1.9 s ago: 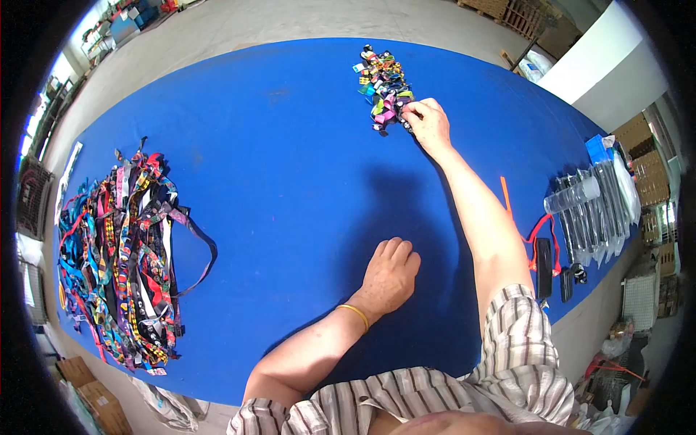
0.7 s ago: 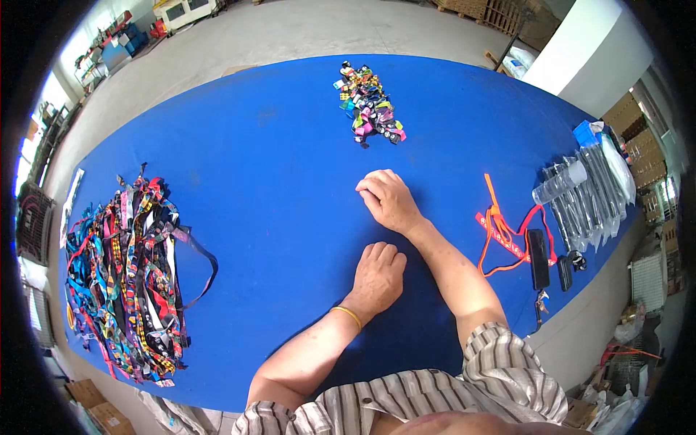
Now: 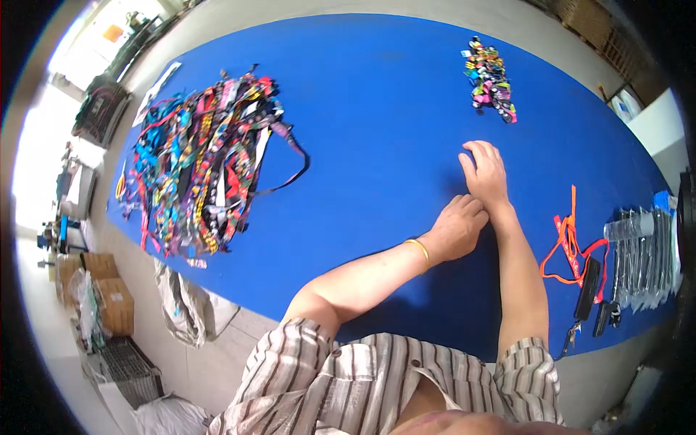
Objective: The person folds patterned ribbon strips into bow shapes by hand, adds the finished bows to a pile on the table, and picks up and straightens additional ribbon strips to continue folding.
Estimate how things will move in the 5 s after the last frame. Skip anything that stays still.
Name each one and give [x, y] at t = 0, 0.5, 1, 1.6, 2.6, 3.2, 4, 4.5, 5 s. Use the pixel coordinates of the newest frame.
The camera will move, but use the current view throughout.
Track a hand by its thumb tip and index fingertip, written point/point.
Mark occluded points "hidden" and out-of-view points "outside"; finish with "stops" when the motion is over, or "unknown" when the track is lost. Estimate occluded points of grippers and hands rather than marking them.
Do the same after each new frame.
purple patterned ribbon strip: [304, 156] [297, 152] [378, 180] [478, 200] [473, 186] [462, 175] [454, 175] [455, 174] [454, 180]
left hand: [475, 226]/[479, 224] [332, 156]/[323, 149] [417, 191]/[420, 182] [471, 218]/[465, 209] [381, 145]/[388, 146] [355, 141]/[359, 126] [341, 142]/[342, 142] [343, 145]/[343, 144] [350, 150]/[343, 148]
right hand: [465, 155]/[467, 147] [470, 181]/[474, 164] [466, 202]/[464, 179] [505, 195]/[502, 187] [549, 200]/[549, 192] [530, 211]/[532, 193] [543, 206]/[534, 196] [549, 201]/[540, 202] [540, 203]/[543, 208]

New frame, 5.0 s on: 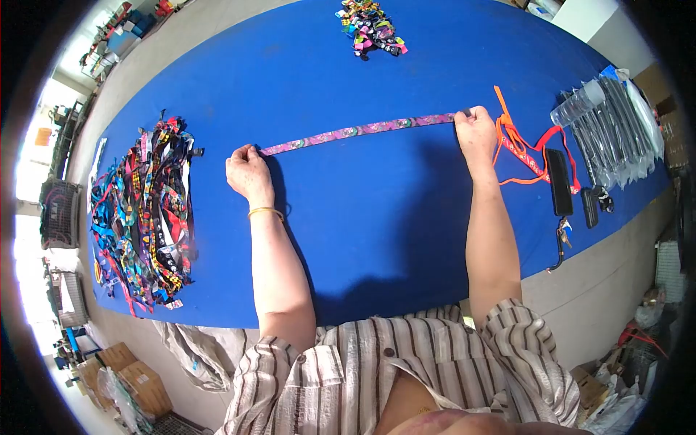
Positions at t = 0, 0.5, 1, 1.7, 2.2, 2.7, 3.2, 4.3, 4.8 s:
purple patterned ribbon strip: [357, 130] [359, 133] [358, 133] [357, 133] [358, 133] [346, 135] [329, 140] [363, 116] [368, 112]
left hand: [252, 147]/[247, 148] [252, 150]/[242, 150] [267, 145]/[253, 154] [291, 139]/[276, 144] [317, 137]/[295, 141] [321, 139]/[319, 135] [319, 148]/[319, 137] [360, 127]/[361, 131] [369, 120]/[371, 125]
right hand: [459, 114]/[465, 118] [467, 116]/[474, 114] [449, 116]/[467, 119] [429, 120]/[437, 117] [409, 125]/[429, 119] [358, 130]/[362, 131] [336, 136]/[337, 128] [378, 115]/[361, 106] [378, 117]/[367, 107]

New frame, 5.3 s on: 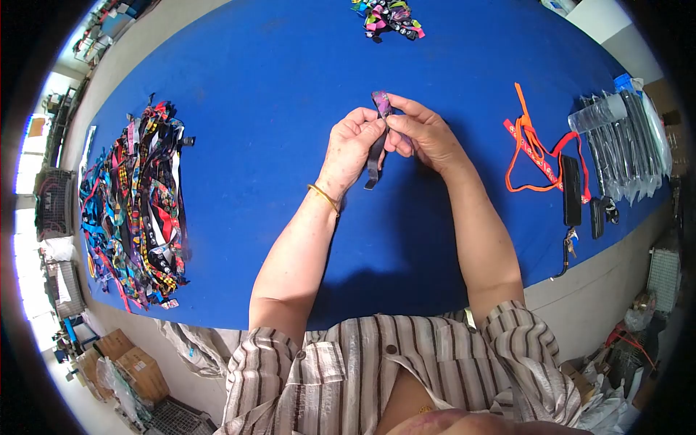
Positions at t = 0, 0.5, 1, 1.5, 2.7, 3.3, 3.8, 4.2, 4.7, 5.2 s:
purple patterned ribbon strip: [382, 109] [380, 112] [390, 125] [394, 128] [373, 120] [386, 132] [374, 126] [365, 123] [379, 119] [382, 120]
left hand: [381, 118]/[385, 122] [381, 116]/[382, 124] [391, 126]/[391, 132] [391, 124]/[394, 128] [368, 111]/[369, 115] [388, 127]/[387, 129] [377, 116]/[377, 122] [350, 102]/[358, 108] [351, 104]/[358, 110] [364, 112]/[370, 121]
right hand: [392, 117]/[380, 101] [387, 125]/[377, 105] [389, 113]/[384, 115] [392, 113]/[389, 113] [379, 128]/[381, 130] [390, 114]/[389, 116] [381, 128]/[382, 122] [375, 151]/[376, 135] [393, 110]/[378, 112] [396, 108]/[387, 107]

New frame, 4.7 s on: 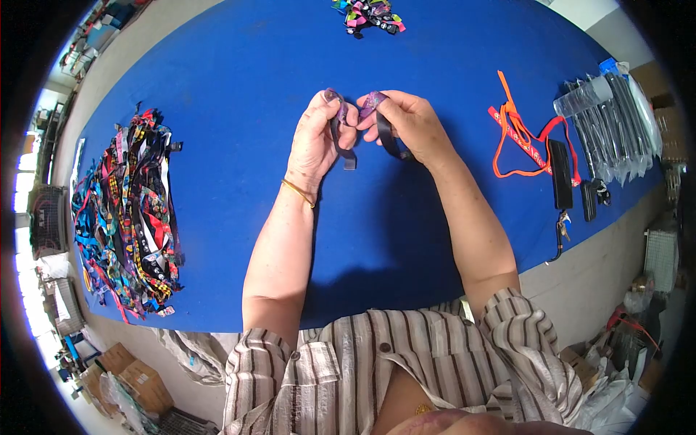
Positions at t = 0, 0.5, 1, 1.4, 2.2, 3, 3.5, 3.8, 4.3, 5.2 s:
left hand: [334, 98]/[341, 103] [347, 105]/[354, 113] [357, 112]/[367, 118] [360, 113]/[366, 120] [360, 111]/[369, 112] [346, 100]/[357, 99] [328, 92]/[342, 91] [323, 96]/[338, 96] [344, 100]/[357, 100] [343, 99]/[360, 103]
right hand: [376, 101]/[361, 104] [378, 100]/[370, 100] [376, 102]/[376, 107] [371, 103]/[367, 106] [374, 105]/[368, 97] [372, 106]/[377, 111] [389, 89]/[384, 96] [378, 98]/[377, 107] [372, 104]/[367, 115] [374, 100]/[371, 109]

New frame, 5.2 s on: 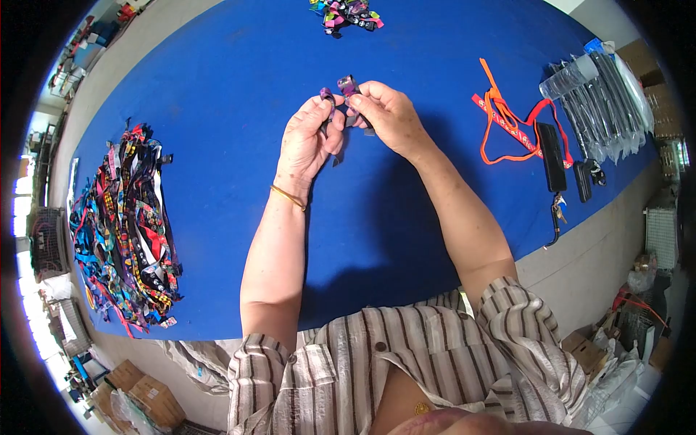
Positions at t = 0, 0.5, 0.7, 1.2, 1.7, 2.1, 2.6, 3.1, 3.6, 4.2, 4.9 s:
purple patterned ribbon strip: [344, 100] [336, 107] [339, 110] [347, 111] [352, 118] [341, 119] [339, 115] [347, 105] [354, 111] [350, 121] [344, 116]
left hand: [322, 98]/[338, 101] [328, 102]/[334, 107] [336, 108]/[337, 109] [348, 110]/[347, 113] [343, 107]/[344, 114] [333, 103]/[329, 110] [334, 106]/[318, 112] [335, 105]/[327, 111] [342, 110]/[338, 107] [345, 109]/[341, 116] [341, 112]/[327, 115]
right hand: [353, 97]/[350, 106] [348, 111]/[350, 118] [351, 114]/[355, 117] [358, 114]/[364, 116] [362, 97]/[364, 103] [352, 118]/[357, 116] [352, 122]/[358, 113] [350, 111]/[348, 103] [355, 115]/[355, 118] [353, 102]/[354, 103] [355, 116]/[356, 116]

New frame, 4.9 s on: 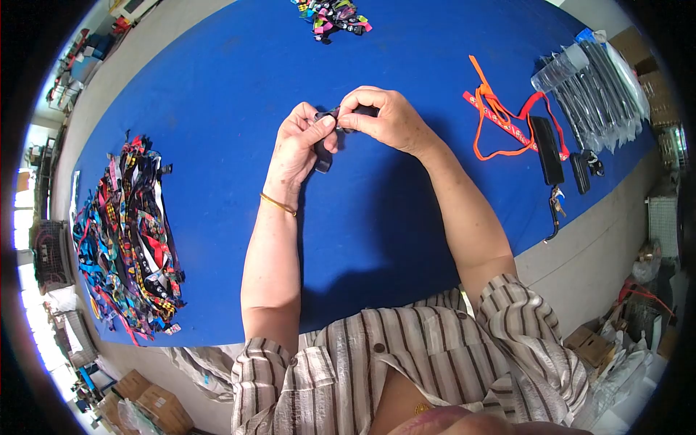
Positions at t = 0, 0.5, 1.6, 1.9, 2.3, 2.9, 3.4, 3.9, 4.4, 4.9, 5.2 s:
purple patterned ribbon strip: [334, 120] [337, 120] [339, 117] [348, 118] [354, 125] [369, 144] [375, 151] [380, 154] [384, 147] stops
left hand: [331, 116]/[317, 120] [329, 115]/[315, 124] [338, 124]/[322, 128] [347, 127]/[333, 130] [346, 132]/[336, 134] [361, 154]/[363, 150] [372, 163]/[373, 156] [377, 164]/[378, 157] [374, 156]/[377, 158] [371, 161]/[374, 162] [374, 165]/[373, 164]
right hand: [344, 120]/[345, 119] [344, 126]/[342, 118] [346, 123]/[344, 108] [355, 123]/[355, 109] [355, 127]/[357, 117] [371, 135]/[362, 140] [379, 143]/[377, 147] [382, 148]/[382, 150] [382, 131]/[380, 135] [376, 136]/[371, 145] [377, 135]/[367, 143]

